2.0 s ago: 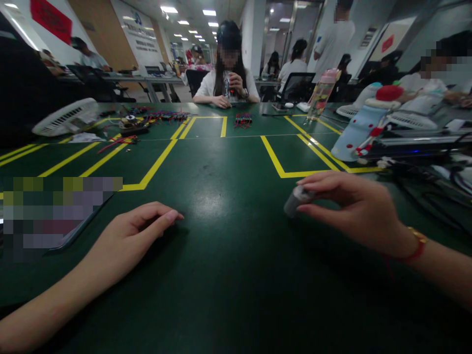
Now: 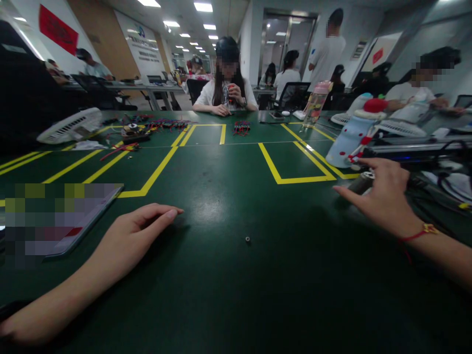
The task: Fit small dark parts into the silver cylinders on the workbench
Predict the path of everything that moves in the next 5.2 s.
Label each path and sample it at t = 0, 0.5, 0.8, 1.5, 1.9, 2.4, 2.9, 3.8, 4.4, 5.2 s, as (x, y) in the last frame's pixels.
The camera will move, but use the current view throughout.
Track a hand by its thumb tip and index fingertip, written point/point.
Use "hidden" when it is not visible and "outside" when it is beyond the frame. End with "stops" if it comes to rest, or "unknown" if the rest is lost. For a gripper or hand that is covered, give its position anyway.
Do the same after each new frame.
silver cylinder motor: (361, 184) (361, 184) (361, 184) (361, 184) (361, 184) (361, 184) (358, 183) (255, 229) (258, 226) (357, 183)
small dark ring-shaped part: (248, 240) (271, 207) (375, 166) (367, 172) (367, 171) (367, 171) (366, 172) (256, 219) (247, 238) (244, 239)
left hand: (179, 210)/(181, 214) (179, 213)/(183, 217) (181, 214)/(183, 218) (181, 217)/(183, 222) (180, 218)/(181, 220) (180, 219)/(182, 220) (181, 218)/(183, 220) (252, 223)/(259, 218) (246, 240)/(247, 236) (161, 204)/(164, 208)
right hand: (336, 188)/(352, 163) (271, 206)/(275, 207) (377, 165)/(375, 162) (367, 175)/(371, 172) (368, 176)/(373, 172) (369, 173)/(372, 174) (358, 185)/(368, 174) (254, 249)/(250, 218) (258, 245)/(254, 215) (329, 192)/(340, 168)

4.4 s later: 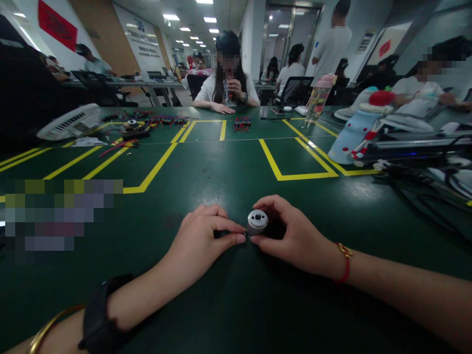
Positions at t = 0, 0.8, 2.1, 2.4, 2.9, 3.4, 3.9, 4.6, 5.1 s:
silver cylinder motor: (257, 223) (360, 180) (360, 180) (360, 180) (360, 180) (360, 180) (349, 178) (252, 229) (256, 225)
small dark ring-shaped part: (246, 235) (243, 237) (365, 168) (370, 167) (369, 167) (372, 167) (357, 168) (254, 221) (256, 218)
left hand: (245, 237)/(246, 234) (158, 201)/(162, 205) (161, 207)/(163, 212) (159, 207)/(162, 212) (159, 207)/(162, 212) (161, 209)/(164, 213) (163, 208)/(166, 212) (192, 217)/(195, 214) (241, 208)/(246, 208)
right hand: (256, 243)/(253, 212) (331, 189)/(342, 164) (365, 171)/(371, 167) (370, 170)/(380, 167) (370, 169)/(376, 168) (373, 170)/(377, 170) (350, 183)/(356, 168) (257, 251)/(252, 208) (258, 244)/(248, 217)

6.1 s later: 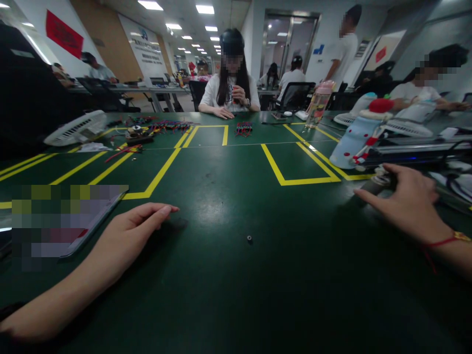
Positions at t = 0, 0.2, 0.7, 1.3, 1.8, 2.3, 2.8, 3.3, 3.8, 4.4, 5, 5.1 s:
silver cylinder motor: (356, 193) (370, 188) (370, 188) (370, 188) (370, 188) (371, 186) (283, 212) (261, 229) (264, 231) (366, 186) stops
small dark ring-shaped part: (249, 239) (249, 239) (352, 172) (376, 176) (376, 173) (381, 177) (288, 203) (261, 221) (253, 241) (249, 241) (309, 189) (350, 172)
left hand: (170, 210)/(173, 209) (171, 212)/(174, 211) (173, 212)/(176, 213) (175, 215)/(176, 216) (175, 217)/(177, 218) (175, 217)/(178, 218) (178, 215)/(179, 218) (254, 221)/(258, 216) (252, 242)/(254, 240) (171, 217)/(170, 215) (180, 219)/(178, 220) (181, 219)/(179, 219)

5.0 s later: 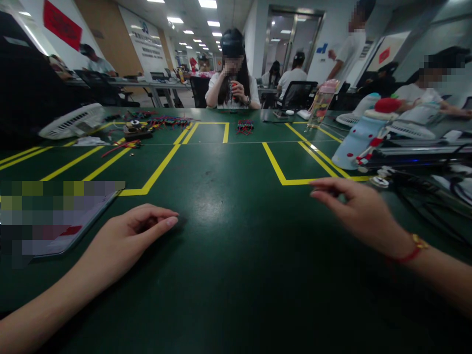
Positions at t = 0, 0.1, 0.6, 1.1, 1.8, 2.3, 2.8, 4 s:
silver cylinder motor: (375, 185) (375, 185) (375, 185) (375, 185) (367, 190) (327, 203) (258, 241) (369, 189)
small dark ring-shaped part: (311, 190) (354, 173) (378, 173) (377, 176) (379, 179) (335, 193) (257, 232) (249, 245)
left hand: (178, 218)/(176, 218) (179, 218)/(177, 218) (176, 221)/(175, 219) (176, 222)/(175, 221) (177, 222)/(175, 222) (180, 222)/(176, 223) (206, 230)/(207, 221) (167, 208)/(170, 213)
right hand: (316, 195)/(310, 190) (355, 178)/(353, 173) (380, 176)/(386, 176) (378, 178)/(383, 178) (377, 190)/(378, 178) (329, 217)/(334, 189) (263, 263)/(255, 218) (356, 193)/(370, 179)

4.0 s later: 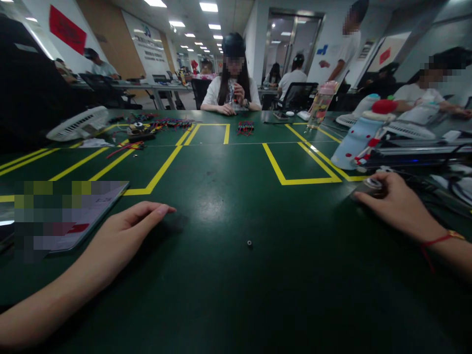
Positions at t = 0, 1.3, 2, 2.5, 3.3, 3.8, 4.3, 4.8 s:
silver cylinder motor: (367, 189) (363, 190) (363, 190) (365, 189) (262, 235) (265, 233) (290, 210) (362, 189)
small dark ring-shaped part: (249, 243) (372, 178) (373, 179) (373, 180) (261, 228) (263, 226) (250, 242) (250, 242)
left hand: (171, 207)/(173, 212) (179, 212)/(180, 218) (179, 213)/(180, 221) (176, 215)/(178, 221) (192, 219)/(190, 219) (250, 220)/(252, 220) (232, 230)/(229, 220) (179, 213)/(177, 215)
right hand: (354, 193)/(367, 179) (375, 181)/(378, 182) (374, 183)/(379, 181) (358, 199)/(375, 183) (262, 255)/(261, 229) (263, 250)/(261, 220) (289, 222)/(293, 199) (332, 197)/(346, 174)

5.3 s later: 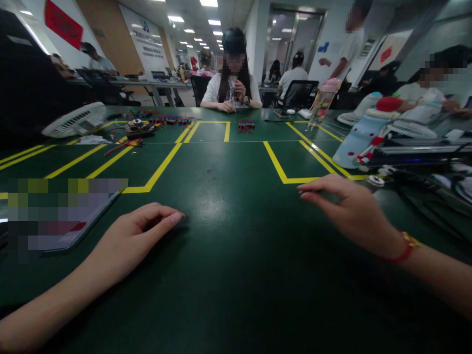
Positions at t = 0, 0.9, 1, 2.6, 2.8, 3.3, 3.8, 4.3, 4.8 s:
silver cylinder motor: (372, 185) (372, 185) (372, 185) (365, 187) (345, 193) (260, 236) (264, 235) (269, 233) (372, 186)
small dark ring-shaped part: (300, 193) (373, 176) (372, 177) (376, 178) (353, 183) (261, 229) (265, 227) (256, 239) (254, 241)
left hand: (182, 216)/(182, 219) (181, 219)/(180, 220) (181, 219)/(180, 221) (182, 220)/(182, 222) (185, 218)/(184, 223) (194, 222)/(194, 221) (265, 225)/(268, 224) (253, 243)/(256, 239) (181, 210)/(182, 210)
right hand: (305, 198)/(299, 191) (377, 175)/(381, 177) (375, 178)/(379, 178) (360, 196)/(383, 174) (343, 204)/(352, 184) (262, 257)/(260, 226) (263, 256)/(258, 218) (269, 250)/(262, 218) (359, 191)/(371, 178)

